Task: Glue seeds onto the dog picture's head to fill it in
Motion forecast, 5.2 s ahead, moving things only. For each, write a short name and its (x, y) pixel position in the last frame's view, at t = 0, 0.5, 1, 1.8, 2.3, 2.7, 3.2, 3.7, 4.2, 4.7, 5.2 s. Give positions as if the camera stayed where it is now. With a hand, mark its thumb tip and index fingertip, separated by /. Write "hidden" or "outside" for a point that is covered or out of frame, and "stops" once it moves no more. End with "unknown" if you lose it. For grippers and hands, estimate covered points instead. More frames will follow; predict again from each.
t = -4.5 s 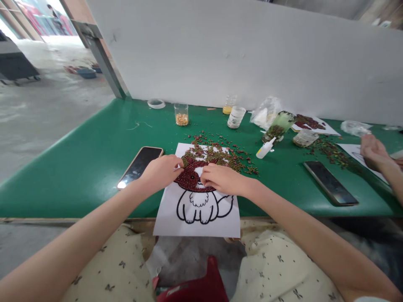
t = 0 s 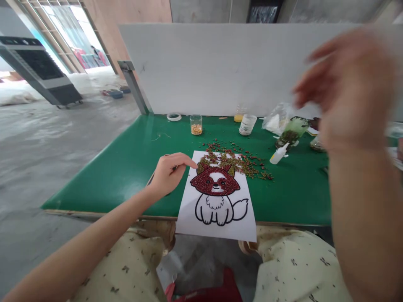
small red seed: hidden hidden (237, 156) (218, 182) (219, 187) (220, 185) (218, 187) (220, 187) (221, 186) (221, 187) hidden
left hand: (188, 163)/(198, 168) (188, 170)/(194, 174) (189, 172)/(195, 175) stops
right hand: (296, 90)/(281, 92) (245, 155)/(245, 157) (238, 155)/(238, 158) (219, 182)/(221, 184) (221, 187)/(222, 191) (222, 185)/(222, 187) (223, 186)/(222, 189) (225, 187)/(224, 189) (225, 186)/(224, 188) (227, 187)/(225, 189) (235, 160)/(235, 163)

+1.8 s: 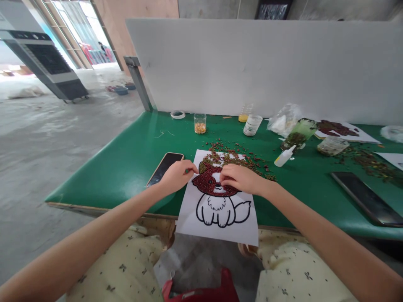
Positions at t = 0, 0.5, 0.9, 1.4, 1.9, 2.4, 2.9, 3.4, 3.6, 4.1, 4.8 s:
right hand: (222, 182)/(224, 185) (224, 188)/(224, 192) (224, 186)/(224, 188) (225, 187)/(225, 190) (227, 188)/(226, 190) (228, 187)/(227, 189) (230, 188)/(227, 190) (239, 161)/(238, 164) (259, 156)/(250, 155) (261, 157)/(256, 156) (263, 158)/(257, 161)

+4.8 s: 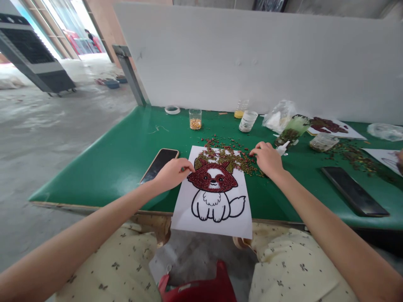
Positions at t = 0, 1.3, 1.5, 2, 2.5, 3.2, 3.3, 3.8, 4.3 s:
right hand: (258, 154)/(251, 157) (266, 153)/(258, 155) (268, 160)/(259, 160) (272, 171)/(269, 172) (258, 170)/(257, 172) (243, 157)/(238, 155) (244, 156)/(240, 154) (243, 155)/(237, 155) (236, 154)/(236, 156)

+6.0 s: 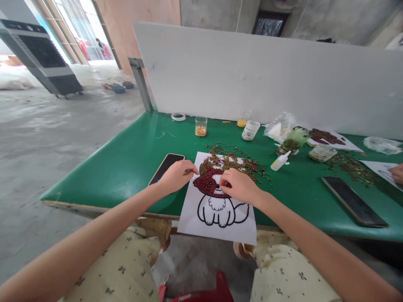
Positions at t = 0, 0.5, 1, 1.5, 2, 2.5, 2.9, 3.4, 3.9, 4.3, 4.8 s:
left hand: (191, 172)/(198, 176) (190, 172)/(198, 176) (191, 172)/(197, 176) (191, 170)/(196, 174) (198, 162)/(201, 159) (183, 169)/(186, 161) (190, 168)/(192, 161) (191, 170)/(193, 162) stops
right hand: (223, 186)/(224, 189) (219, 187)/(220, 190) (220, 184)/(221, 188) (225, 173)/(223, 177) (231, 175)/(222, 170) (222, 183)/(223, 185) (221, 187)/(222, 188) (221, 185)/(222, 186) (218, 185)/(219, 187) stops

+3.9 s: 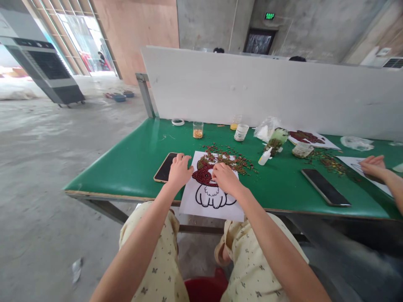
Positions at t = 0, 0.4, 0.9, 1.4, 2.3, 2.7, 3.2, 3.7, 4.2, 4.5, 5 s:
right hand: (213, 177)/(214, 179) (213, 178)/(213, 179) (212, 178)/(212, 180) (212, 179)/(213, 181) (213, 178)/(214, 182) (212, 179)/(212, 180) (212, 179)/(212, 180) (216, 175)/(216, 177) (237, 161)/(240, 163) (255, 159)/(257, 163) (257, 164)/(256, 167)

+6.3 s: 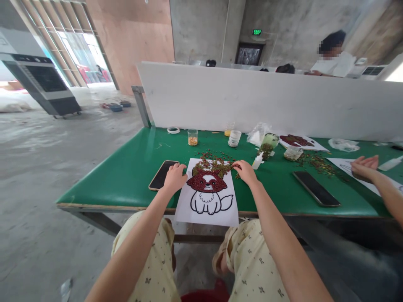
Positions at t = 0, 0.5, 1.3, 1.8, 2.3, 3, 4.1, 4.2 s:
small red seed: hidden hidden hidden hidden hidden (235, 173) (208, 185) (208, 185)
right hand: (235, 167)/(232, 167) (241, 166)/(239, 165) (234, 164)/(232, 165) (242, 164)/(239, 163) (237, 169)/(236, 171) (235, 173)/(235, 175) (209, 184)/(210, 186) (209, 185)/(210, 187)

